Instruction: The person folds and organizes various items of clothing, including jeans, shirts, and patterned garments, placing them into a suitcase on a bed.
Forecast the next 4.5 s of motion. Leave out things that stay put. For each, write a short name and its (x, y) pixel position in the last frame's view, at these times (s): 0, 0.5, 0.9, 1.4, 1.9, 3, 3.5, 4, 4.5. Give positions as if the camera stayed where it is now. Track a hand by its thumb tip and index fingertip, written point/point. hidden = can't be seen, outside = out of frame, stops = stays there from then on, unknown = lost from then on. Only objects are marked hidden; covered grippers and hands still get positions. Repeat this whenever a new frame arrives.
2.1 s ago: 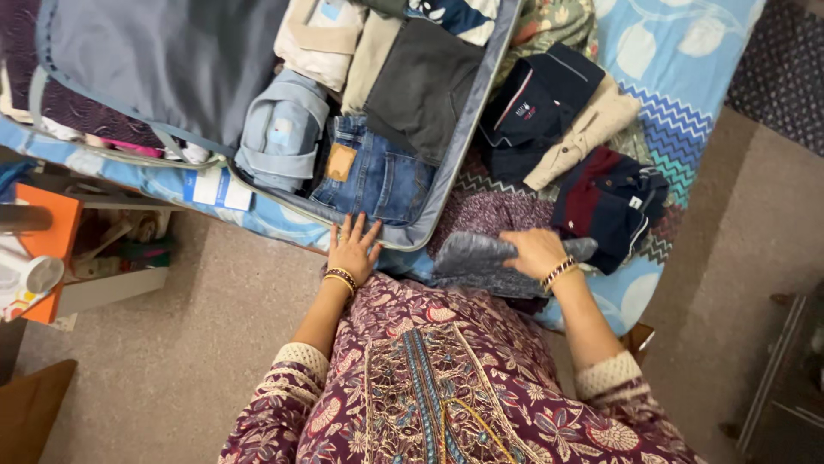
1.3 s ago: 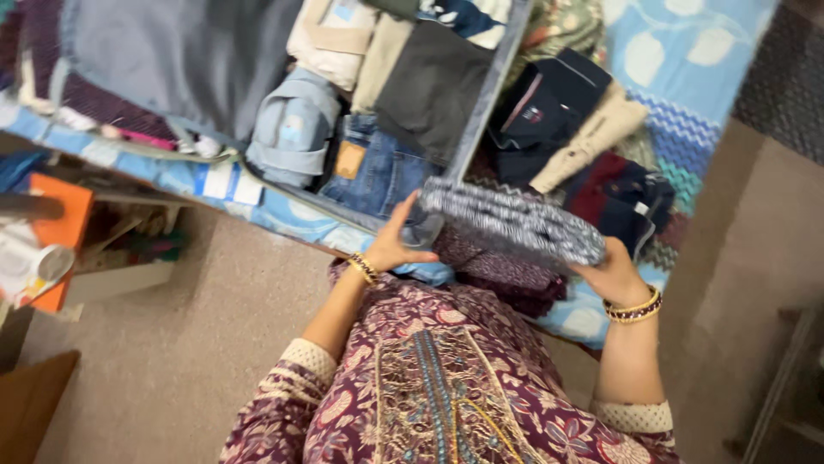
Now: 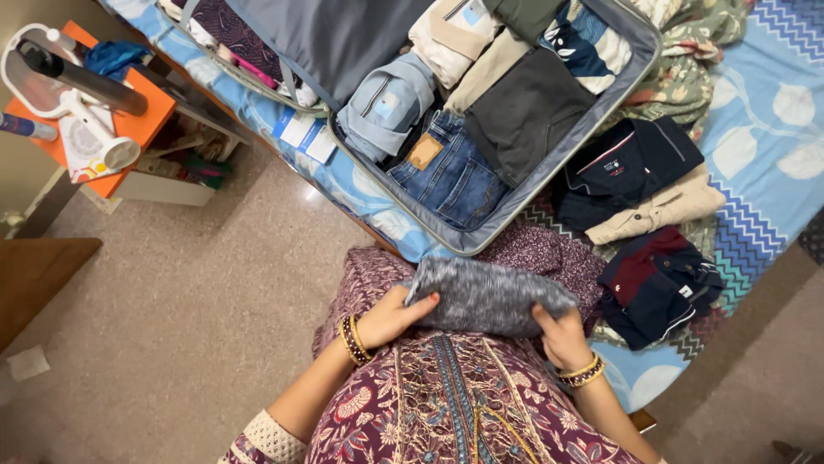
grey patterned garment: (489, 296) (451, 268) (452, 255) (423, 176) (412, 164) (431, 136) (423, 127) (417, 132) (422, 126)
left hand: (438, 303)/(433, 312) (412, 292)/(412, 270) (427, 257)/(423, 239) (429, 147)/(417, 104) (400, 140)/(378, 122) (414, 170)/(411, 124) (411, 178)/(427, 135) (421, 186)/(430, 151) (424, 187)/(432, 152)
right hand: (533, 309)/(531, 290) (485, 270)/(493, 254) (475, 259)/(470, 229) (432, 200)/(442, 182) (424, 184)/(433, 170) (425, 150)/(433, 139) (437, 116)/(446, 93) (427, 121)/(438, 93) (433, 138)/(438, 111)

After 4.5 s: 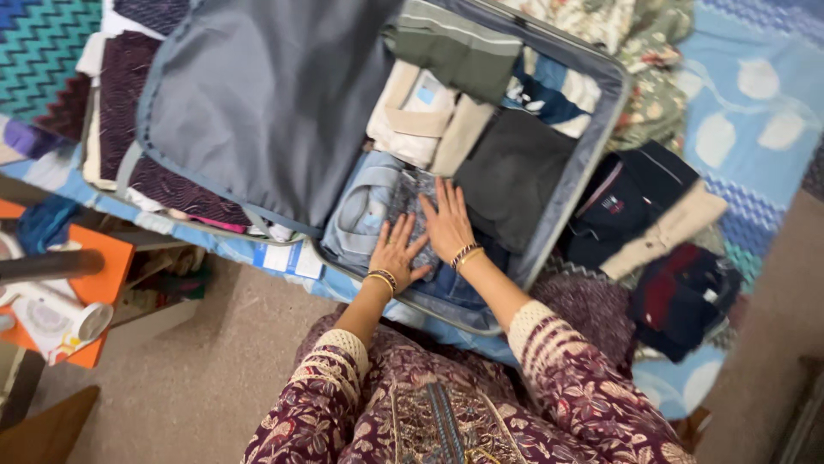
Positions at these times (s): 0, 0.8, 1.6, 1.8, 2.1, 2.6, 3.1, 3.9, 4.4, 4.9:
purple floral garment: (586, 316) (586, 316) (570, 318) (567, 311) (584, 315) (630, 345) outside (532, 388) (496, 369) (507, 327)
left hand: (430, 268)/(428, 230) (438, 301)/(440, 281) (458, 343)/(464, 326) (466, 346)/(472, 330) (488, 348)/(496, 332) (555, 359)/(529, 294) (483, 373)/(518, 355) (500, 408)/(507, 383) (502, 376)/(495, 359) (491, 330)/(454, 270)
right hand: (427, 220)/(426, 193) (570, 336)/(585, 329) (592, 351)/(588, 352) (590, 333)/(581, 339) (607, 332)/(606, 319) (655, 396)/(665, 352) outside (569, 384)/(581, 364) (497, 402)/(508, 350) (518, 333)/(518, 305)

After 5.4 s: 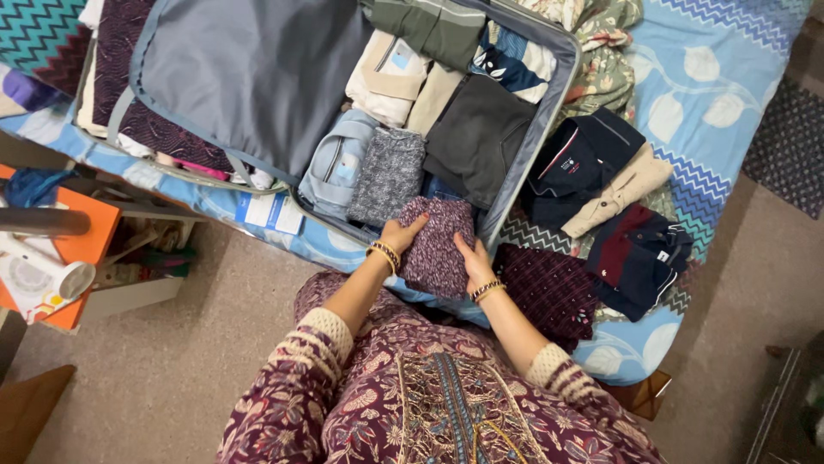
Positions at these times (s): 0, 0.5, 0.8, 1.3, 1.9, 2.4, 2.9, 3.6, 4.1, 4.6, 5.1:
purple floral garment: (436, 245) (437, 217) (446, 217) (438, 221) (438, 219) (436, 215) (442, 210) (443, 212) (439, 217) (438, 213) (429, 205)
left hand: (426, 217)/(421, 221) (429, 193)/(416, 193) (437, 192)/(422, 180) (438, 215)/(449, 189) (441, 225)/(446, 186) (438, 241)/(441, 192) (436, 235)/(453, 201) (440, 254)/(453, 205) (443, 237)/(443, 194) (445, 231)/(443, 195) (433, 287)/(434, 268)
right hand: (458, 235)/(457, 232) (457, 213)/(471, 204) (468, 213)/(484, 210) (454, 220)/(474, 209) (448, 219)/(454, 191) (434, 228)/(455, 198) (472, 252)/(471, 246) (453, 272)/(455, 269) (496, 264)/(493, 259) (554, 303)/(554, 300) (536, 267)/(548, 239)

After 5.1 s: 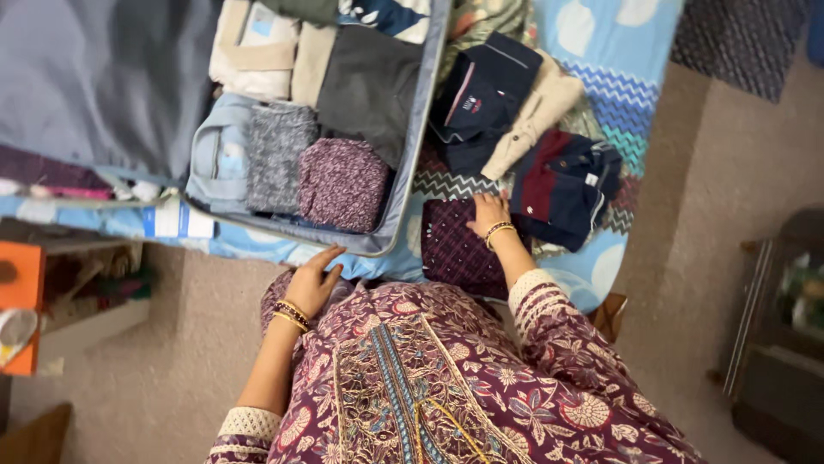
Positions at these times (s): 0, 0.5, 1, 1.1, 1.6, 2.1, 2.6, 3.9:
dark maroon checked garment: (469, 245) (470, 254) (463, 266) (443, 255) (357, 194) (287, 166) (254, 48) (249, 54)
left hand: (341, 267)/(341, 247) (346, 296)/(345, 281) (360, 282)/(354, 246) (368, 277)/(357, 232) (320, 232)/(320, 193) (254, 194)/(252, 159) (215, 84)/(193, 49) (245, 47)/outside
right hand: (468, 224)/(476, 192) (473, 247)/(481, 217) (480, 262)/(475, 242) (477, 255)/(476, 235) (396, 190)/(393, 163) (324, 191)/(333, 143) (285, 92)/(300, 46) (255, 49)/(272, 10)

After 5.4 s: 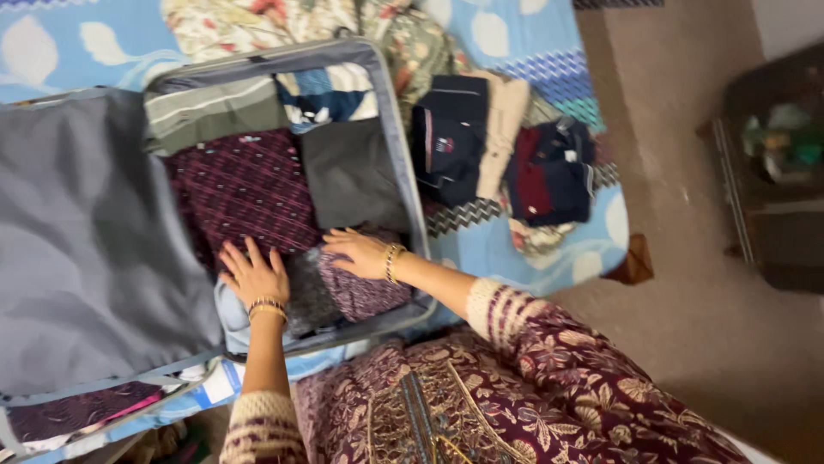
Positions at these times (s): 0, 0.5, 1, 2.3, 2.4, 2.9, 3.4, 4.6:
navy and maroon polo shirt: (550, 173) (550, 173) (538, 164) (362, 208) (318, 245) (293, 260) (290, 267) (288, 273)
left hand: (278, 252)/(243, 234) (348, 325)/(317, 302) (370, 347)/(334, 326) (323, 308)/(311, 269) (292, 298)/(276, 270) (281, 311)/(248, 308) (275, 262)/(253, 253) (262, 266)/(255, 255)
right hand: (337, 267)/(327, 247) (484, 241)/(478, 237) (519, 184)/(499, 190) (397, 240)/(390, 227) (358, 273)/(353, 256) (352, 256)/(363, 224) (320, 248)/(321, 227) (297, 312)/(273, 291)

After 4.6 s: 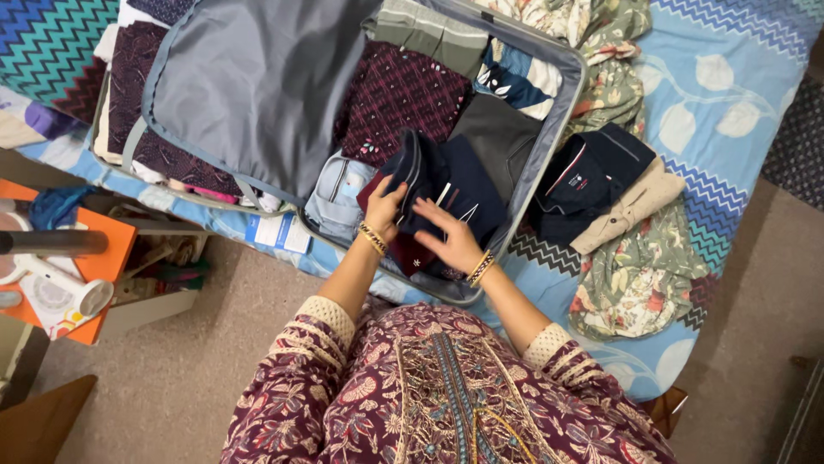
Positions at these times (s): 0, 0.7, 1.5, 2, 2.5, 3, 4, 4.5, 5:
navy and maroon polo shirt: (433, 201) (419, 202) (423, 196) (428, 207) (433, 217) (446, 228) (480, 146) (479, 150) (477, 137)
left hand: (405, 187)/(405, 175) (367, 203)/(373, 189) (451, 236)/(452, 218) (380, 221)/(380, 222) (396, 229)/(391, 219) (404, 244)/(392, 211) (424, 133)/(425, 105) (429, 136)/(426, 90) (472, 140)/(478, 98)
right hand: (421, 233)/(419, 205) (450, 203)/(462, 189) (461, 208)/(464, 177) (470, 198)/(492, 167) (470, 213)/(486, 194) (482, 240)/(495, 223) (508, 167)/(537, 155) (508, 169)/(534, 160) (468, 143)/(499, 117)

